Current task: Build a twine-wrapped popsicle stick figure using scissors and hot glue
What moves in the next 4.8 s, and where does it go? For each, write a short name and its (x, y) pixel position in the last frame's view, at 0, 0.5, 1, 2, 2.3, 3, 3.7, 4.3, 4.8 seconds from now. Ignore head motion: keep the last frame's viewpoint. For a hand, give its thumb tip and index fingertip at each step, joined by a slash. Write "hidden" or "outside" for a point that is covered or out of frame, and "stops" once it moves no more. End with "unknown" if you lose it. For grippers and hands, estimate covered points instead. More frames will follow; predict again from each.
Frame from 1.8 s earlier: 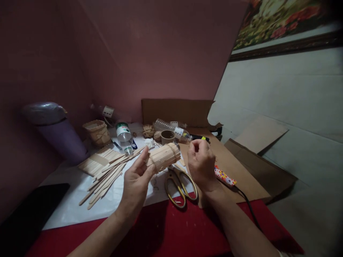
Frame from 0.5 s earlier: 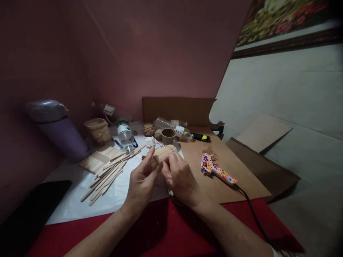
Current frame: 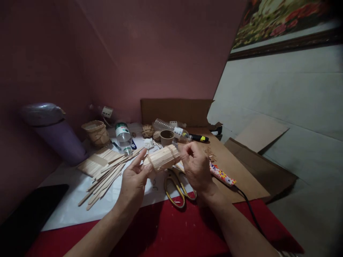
twine-wrapped popsicle stick cup: (162, 159) (161, 155) (161, 157) (161, 158) (159, 158) (159, 159) (156, 153) (156, 156) (159, 159)
left hand: (155, 162)/(145, 148) (159, 165)/(148, 147) (160, 169)/(153, 150) (156, 164)/(147, 149) (150, 161)/(143, 148) (146, 160)/(143, 148) (144, 156)/(141, 143) (146, 159)/(143, 148) (145, 160)/(144, 148)
right hand: (182, 147)/(183, 155) (162, 164)/(158, 166) (165, 163)/(162, 167) (174, 157)/(171, 158) (192, 143)/(190, 151) (176, 151)/(174, 150) (174, 157)/(170, 153) (175, 162)/(164, 154) (175, 150)/(174, 150)

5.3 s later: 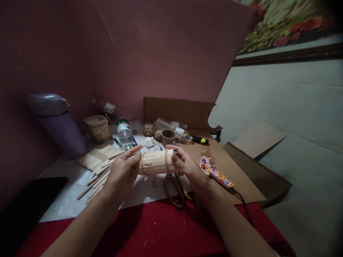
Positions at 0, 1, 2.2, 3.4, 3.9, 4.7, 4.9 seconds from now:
twine-wrapped popsicle stick cup: (158, 162) (159, 153) (159, 159) (154, 149) (159, 151) (157, 151) (156, 150)
left hand: (143, 155)/(143, 145) (154, 157)/(149, 137) (151, 158)/(148, 140) (159, 160)/(161, 148) (160, 160)/(166, 154) (159, 162)/(160, 150) (162, 166)/(156, 146)
right hand: (170, 156)/(167, 147) (174, 157)/(174, 150) (174, 150)/(174, 144) (170, 163)/(172, 152) (168, 165)/(163, 159) (168, 165)/(166, 172) (166, 165)/(165, 172)

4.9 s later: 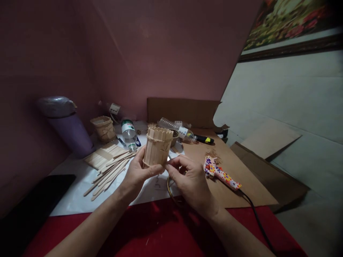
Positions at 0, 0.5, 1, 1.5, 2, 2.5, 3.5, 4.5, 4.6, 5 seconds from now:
twine-wrapped popsicle stick cup: (158, 148) (160, 150) (160, 150) (160, 151) (154, 147) (153, 146) (165, 151) (161, 149) (160, 151) (158, 149)
left hand: (163, 165)/(158, 145) (166, 168)/(155, 142) (166, 168)/(160, 146) (166, 166)/(159, 147) (161, 159)/(158, 147) (145, 154)/(155, 147) (165, 169)/(157, 141) (158, 156)/(164, 146) (160, 158)/(163, 147) (153, 156)/(164, 149)
right hand: (168, 164)/(166, 171) (170, 170)/(166, 171) (169, 169)/(168, 170) (169, 166)/(170, 171) (183, 151)/(183, 155) (173, 156)/(173, 156) (165, 160)/(161, 151) stops

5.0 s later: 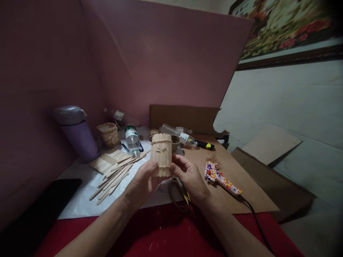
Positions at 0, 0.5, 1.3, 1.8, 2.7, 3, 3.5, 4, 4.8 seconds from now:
twine-wrapped popsicle stick cup: (161, 155) (161, 155) (162, 157) (163, 158) (162, 172) (162, 171) stops
left hand: (157, 161)/(167, 155) (153, 161)/(164, 154) (161, 162)/(168, 155) (168, 169)/(167, 155) (160, 167)/(163, 152) (162, 163)/(163, 151) (162, 163)/(162, 149) stops
right hand: (169, 164)/(165, 156) (172, 161)/(168, 155) (171, 163)/(170, 156) (172, 162)/(169, 154) (163, 171)/(161, 161) (159, 174)/(161, 159) (159, 175)/(163, 161) (160, 176)/(163, 161) (161, 173)/(164, 161)

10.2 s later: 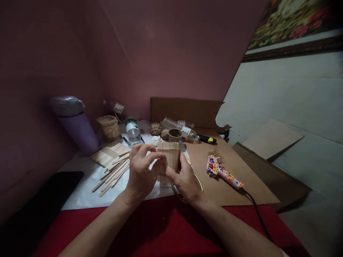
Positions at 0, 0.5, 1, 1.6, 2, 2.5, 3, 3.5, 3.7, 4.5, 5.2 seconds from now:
twine-wrapped popsicle stick cup: (168, 163) (167, 163) (169, 162) (170, 163) (174, 155) (189, 143) (167, 159) (155, 156) (152, 154) (159, 158) (163, 160)
floral hot glue gun: (222, 171) (222, 171) (222, 171) (222, 171) (222, 171) (222, 171) (222, 171) (222, 171) (221, 172) (219, 167) (217, 161)
left hand: (161, 156)/(165, 157) (161, 158)/(162, 161) (161, 157)/(163, 159) (161, 159)/(162, 163) (151, 148)/(149, 154) (148, 156)/(150, 155) (164, 154)/(169, 147) (158, 149)/(160, 147) (154, 148)/(157, 145) (161, 155)/(165, 151) (163, 159)/(168, 153)
right hand: (163, 165)/(168, 149) (164, 170)/(174, 144) (165, 167)/(171, 148) (165, 165)/(172, 147) (172, 158)/(176, 145) (187, 148)/(192, 134) (168, 163)/(168, 145) (180, 150)/(180, 151) (210, 150)/(207, 154) unknown

